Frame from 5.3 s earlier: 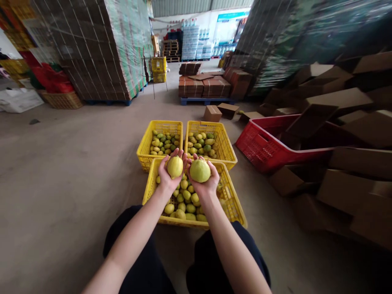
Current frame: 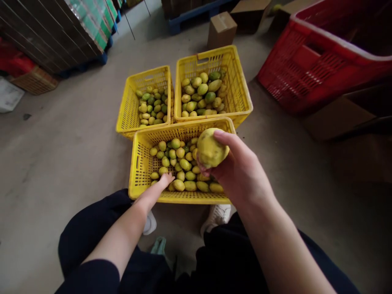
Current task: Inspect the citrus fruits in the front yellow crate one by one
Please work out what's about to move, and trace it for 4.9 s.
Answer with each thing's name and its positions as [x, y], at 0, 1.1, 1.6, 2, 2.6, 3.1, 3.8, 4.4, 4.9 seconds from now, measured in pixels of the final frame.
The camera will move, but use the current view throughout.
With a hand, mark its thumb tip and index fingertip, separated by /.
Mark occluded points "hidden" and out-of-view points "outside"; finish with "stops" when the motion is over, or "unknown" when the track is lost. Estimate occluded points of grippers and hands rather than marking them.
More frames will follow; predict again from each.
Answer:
plump pale yellow lemon: [211, 148] [148, 153] [113, 154] [115, 158] [101, 165] [107, 163] [91, 183] [109, 161] [103, 165]
yellow lemon with dark spots: hidden [121, 157] [119, 155] [110, 157] [66, 178] [95, 163] [106, 147] [67, 174] [59, 179]
left hand: [180, 179]/[178, 180] [110, 144]/[115, 139] [111, 148]/[119, 140] [95, 143]/[100, 140] [46, 164]/[62, 162] [84, 147]/[87, 145] [92, 141]/[103, 136] [37, 166]/[78, 157] [27, 174]/[75, 162]
right hand: [213, 129]/[204, 139] [144, 150]/[150, 149] [109, 151]/[118, 150] [106, 172]/[119, 144] [95, 185]/[103, 150] [97, 174]/[107, 146] [98, 192]/[79, 168] [109, 173]/[101, 143] [109, 174]/[91, 148]

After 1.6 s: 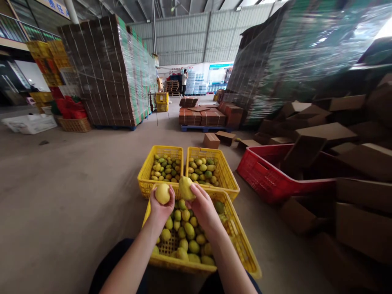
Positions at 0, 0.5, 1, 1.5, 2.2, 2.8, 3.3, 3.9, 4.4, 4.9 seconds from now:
plump pale yellow lemon: [187, 188] [181, 191] [177, 192] [179, 192] [165, 202] [182, 191] [182, 192] [182, 192] [181, 191] [185, 190]
yellow lemon with dark spots: [162, 194] [164, 192] [161, 193] [162, 192] [168, 184] [166, 190] [166, 191] [165, 192] [165, 189] [166, 188]
left hand: [160, 186]/[166, 183] [159, 180]/[162, 179] [156, 182]/[162, 184] [158, 180]/[162, 180] [161, 178]/[169, 177] [159, 182]/[171, 184] [161, 183]/[172, 186] [167, 187]/[172, 186] [167, 182]/[170, 183] [160, 179]/[166, 177]
right hand: [190, 185]/[187, 187] [177, 197]/[183, 184] [172, 203]/[178, 185] [175, 196]/[178, 183] [161, 211]/[167, 190] [176, 199]/[185, 181] [178, 199]/[184, 181] [179, 199]/[185, 182] [176, 198]/[184, 180] [180, 191]/[185, 178]

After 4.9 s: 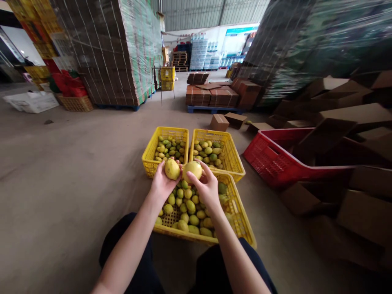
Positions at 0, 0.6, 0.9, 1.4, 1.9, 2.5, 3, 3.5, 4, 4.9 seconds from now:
plump pale yellow lemon: [192, 171] [196, 174] [201, 180] [201, 182] [201, 182] [196, 185] [195, 187] [198, 186] stops
yellow lemon with dark spots: [172, 169] [171, 169] [171, 174] [175, 178] [176, 178] [177, 179] [174, 176] [171, 174] [175, 175] [176, 177]
left hand: [166, 160]/[172, 158] [168, 160]/[176, 159] [169, 162]/[175, 160] [172, 168]/[174, 164] [172, 169]/[174, 163] [173, 173]/[176, 170] [168, 170]/[174, 168] [167, 165]/[171, 165] [170, 169]/[174, 167] [170, 169]/[175, 168]
right hand: [187, 173]/[193, 160] [199, 167]/[192, 169] [206, 167]/[196, 167] [205, 170]/[202, 168] [204, 171]/[201, 167] [200, 180]/[199, 178] [199, 179]/[196, 178] [201, 180]/[198, 179] [204, 179]/[199, 179] [204, 175]/[200, 179]

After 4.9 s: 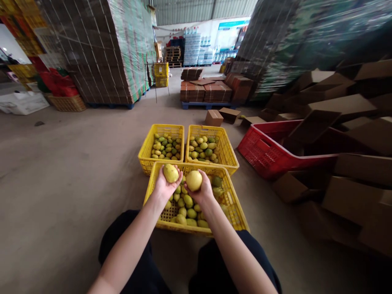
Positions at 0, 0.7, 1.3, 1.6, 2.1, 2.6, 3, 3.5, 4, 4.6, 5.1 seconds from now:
plump pale yellow lemon: [194, 180] [194, 175] [202, 175] [198, 175] [196, 176] [195, 178] [195, 178] [195, 179] [194, 177] [192, 171] [195, 171]
left hand: [165, 165]/[170, 164] [167, 164]/[171, 163] [168, 162]/[173, 157] [167, 163]/[169, 159] [169, 165]/[173, 163] [170, 165]/[175, 164] [170, 165]/[174, 163] [171, 165]/[174, 163] [170, 165]/[173, 161] [168, 167]/[173, 164] [170, 160]/[172, 159]
right hand: [198, 170]/[194, 173] [196, 166]/[190, 168] [206, 163]/[200, 163] [204, 166]/[201, 161] [201, 168]/[197, 163] [199, 169]/[197, 164] [198, 170]/[197, 166] [198, 170]/[196, 164] [198, 170]/[195, 164] [200, 169]/[194, 166] [200, 163]/[197, 162]

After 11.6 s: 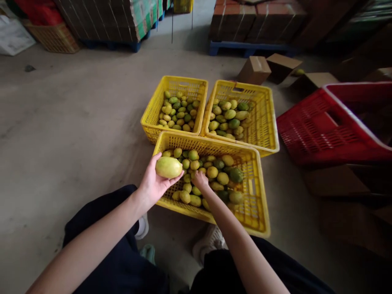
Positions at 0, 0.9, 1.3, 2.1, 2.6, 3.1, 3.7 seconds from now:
elongated pale yellow lemon: [168, 167] [165, 156] [187, 167] [189, 167] [178, 162] [178, 168] [183, 167]
small yellow-green lemon: [195, 176] [210, 161] [235, 173] [225, 178] [222, 174] [216, 175] [215, 173]
left hand: [162, 153]/[169, 156] [159, 143]/[175, 152] [208, 192]/[186, 157] [201, 179]/[186, 153] [172, 149]/[179, 138] [178, 152]/[187, 156] [178, 152]/[186, 159]
right hand: [192, 180]/[194, 174] [208, 165]/[209, 159] [216, 185]/[238, 158] [217, 182]/[230, 161] [222, 171]/[225, 153] [220, 162]/[216, 167] [221, 162]/[218, 165]

